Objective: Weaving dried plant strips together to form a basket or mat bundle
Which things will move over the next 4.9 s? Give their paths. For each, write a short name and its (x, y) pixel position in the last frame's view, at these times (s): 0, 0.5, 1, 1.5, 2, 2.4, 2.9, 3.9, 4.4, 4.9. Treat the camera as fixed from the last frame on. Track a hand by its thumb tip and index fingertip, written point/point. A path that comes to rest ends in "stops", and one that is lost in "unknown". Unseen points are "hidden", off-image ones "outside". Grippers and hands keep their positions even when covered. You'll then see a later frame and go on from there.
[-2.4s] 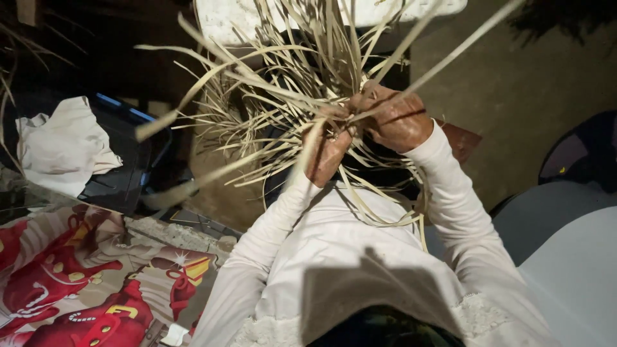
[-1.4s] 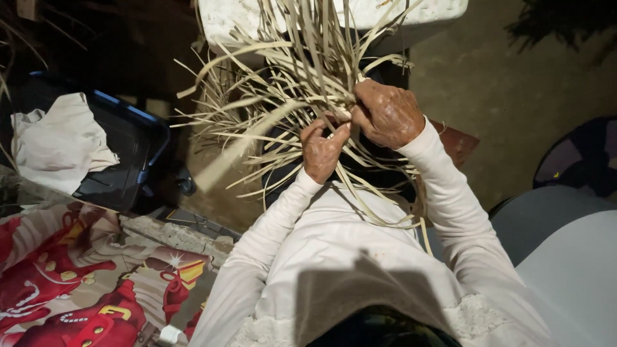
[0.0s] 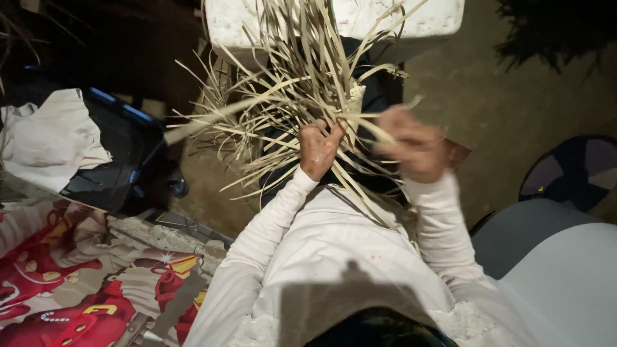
left hand: (344, 124)/(337, 136) (348, 126)/(340, 126) (347, 125)/(337, 116) (342, 119)/(323, 104) (338, 183)/(338, 180) (328, 132)/(323, 139) (330, 136)/(328, 142) (335, 139)/(338, 139) (336, 141)/(338, 137) (340, 133)/(339, 136)
right hand: (385, 150)/(382, 155) (356, 144)/(352, 130) (347, 134)/(351, 131) (301, 234)/(294, 223) (364, 125)/(368, 120) (360, 133)/(358, 129) (344, 140)/(343, 145) (345, 153)/(345, 143) (341, 131)/(346, 128) (352, 146)/(352, 142)

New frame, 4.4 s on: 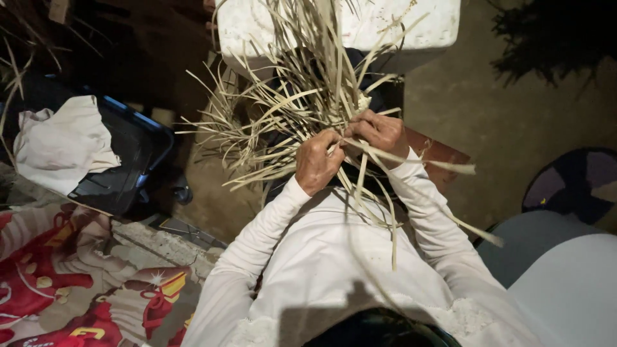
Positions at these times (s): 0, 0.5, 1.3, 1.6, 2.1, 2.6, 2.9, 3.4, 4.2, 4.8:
left hand: (339, 146)/(340, 142) (342, 138)/(342, 141) (338, 135)/(343, 148) (350, 139)/(344, 146) (339, 131)/(344, 131) (340, 130)/(337, 142) (339, 132)/(337, 145) (349, 132)/(337, 132) (344, 130)/(334, 123) (332, 111)/(328, 123)
right hand: (344, 135)/(349, 133) (355, 150)/(354, 147) (354, 151)/(356, 141) (355, 135)/(358, 139) (415, 168)/(399, 158) (363, 131)/(359, 130) (356, 152)/(357, 154) (356, 138)/(355, 132) (347, 137)/(355, 134) (362, 125)/(356, 113)

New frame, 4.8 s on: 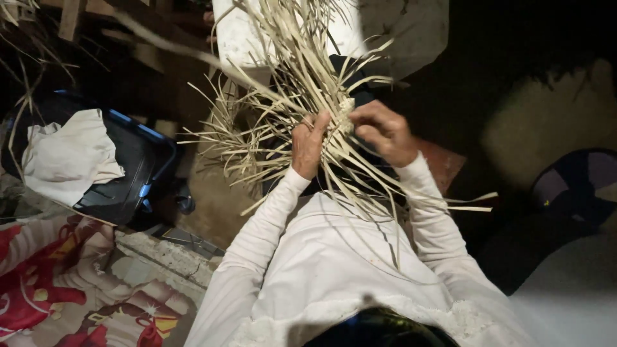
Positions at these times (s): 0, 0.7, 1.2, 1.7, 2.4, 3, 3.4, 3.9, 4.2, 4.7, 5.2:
left hand: (329, 117)/(326, 129) (325, 142)/(323, 143) (329, 143)/(329, 146) (329, 142)/(329, 145) (326, 141)/(326, 136) (330, 138)/(337, 139) (333, 140)/(338, 141) (340, 143)/(335, 154) (335, 147)/(339, 147) (330, 143)/(331, 148) (330, 142)/(326, 151)
right hand: (358, 129)/(351, 118) (351, 149)/(347, 128) (357, 141)/(343, 128) (330, 139)/(337, 136) (341, 148)/(335, 135) (333, 136)/(340, 126) (343, 146)/(345, 135) (353, 152)/(347, 143) (338, 145)/(341, 141) (347, 157)/(342, 145) (328, 138)/(339, 133)

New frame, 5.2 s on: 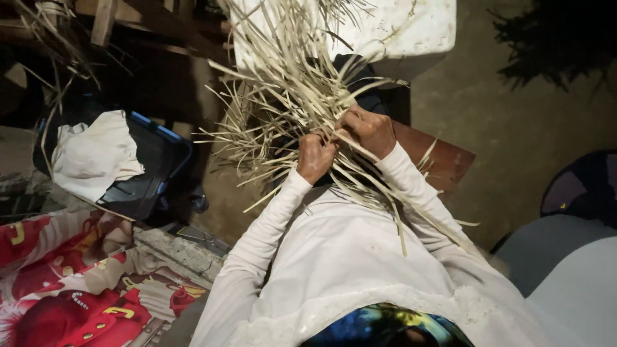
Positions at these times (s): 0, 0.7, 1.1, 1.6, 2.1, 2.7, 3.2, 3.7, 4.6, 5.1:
left hand: (335, 136)/(331, 145) (340, 129)/(314, 114) (339, 130)/(330, 134) (339, 132)/(329, 129) (318, 128)/(310, 128) (327, 135)/(322, 145) (329, 137)/(329, 139) (332, 137)/(333, 144) (337, 131)/(343, 130) (349, 137)/(347, 131)
right hand: (332, 130)/(343, 126) (404, 158)/(409, 155) (343, 133)/(337, 122) (330, 147)/(338, 142) (341, 128)/(338, 115) (347, 135)/(353, 124) (332, 135)/(332, 129) (341, 142)/(339, 138) (352, 137)/(353, 134) (349, 123)/(355, 124)

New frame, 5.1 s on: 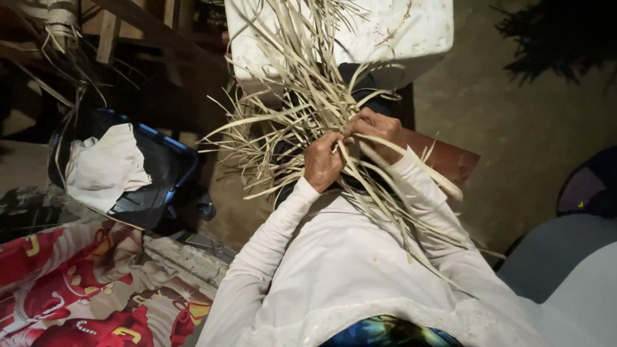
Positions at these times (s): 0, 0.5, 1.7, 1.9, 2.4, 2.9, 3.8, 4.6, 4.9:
partly woven bundle of dried plant strips: (327, 116) (324, 118) (323, 119) (324, 119) (323, 118) (319, 120) stops
left hand: (346, 146)/(344, 140) (339, 136)/(342, 138) (345, 135)/(340, 141) (347, 136)/(338, 144) (343, 140)/(336, 142) (335, 122)/(331, 135) (317, 153)/(321, 149) (294, 162)/(294, 149) (248, 197)/(237, 177)
right hand: (344, 133)/(351, 134) (352, 152)/(351, 145) (379, 164)/(371, 186) (418, 156)/(404, 140) (342, 141)/(344, 133) (449, 158)/(428, 143) (345, 145)/(339, 128) (341, 133)/(339, 124) (340, 139)/(334, 124)

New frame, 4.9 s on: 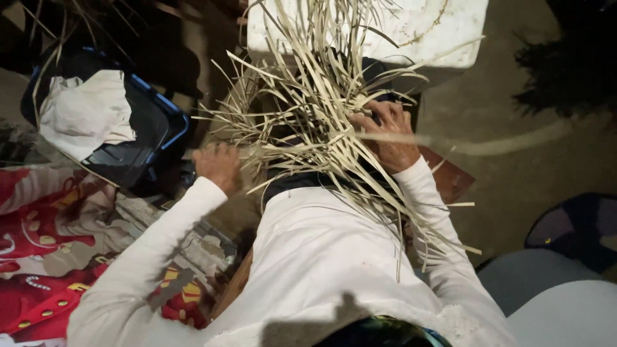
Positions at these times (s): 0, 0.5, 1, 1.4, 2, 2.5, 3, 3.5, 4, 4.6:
left hand: (243, 176)/(235, 153) (336, 144)/(332, 151) (335, 143)/(336, 143) (337, 141)/(340, 141) (344, 141)/(344, 141) (340, 142)/(343, 139) (348, 139)/(348, 140) (339, 141)/(347, 139) (350, 142)/(349, 144) (347, 139)/(349, 140)
right hand: (354, 136)/(352, 119) (351, 143)/(352, 124) (351, 137)/(346, 133) (339, 141)/(344, 134) (351, 150)/(351, 145) (345, 127)/(348, 127) (351, 140)/(355, 140) (350, 134)/(352, 128) (350, 132)/(359, 130) (358, 145)/(359, 143)

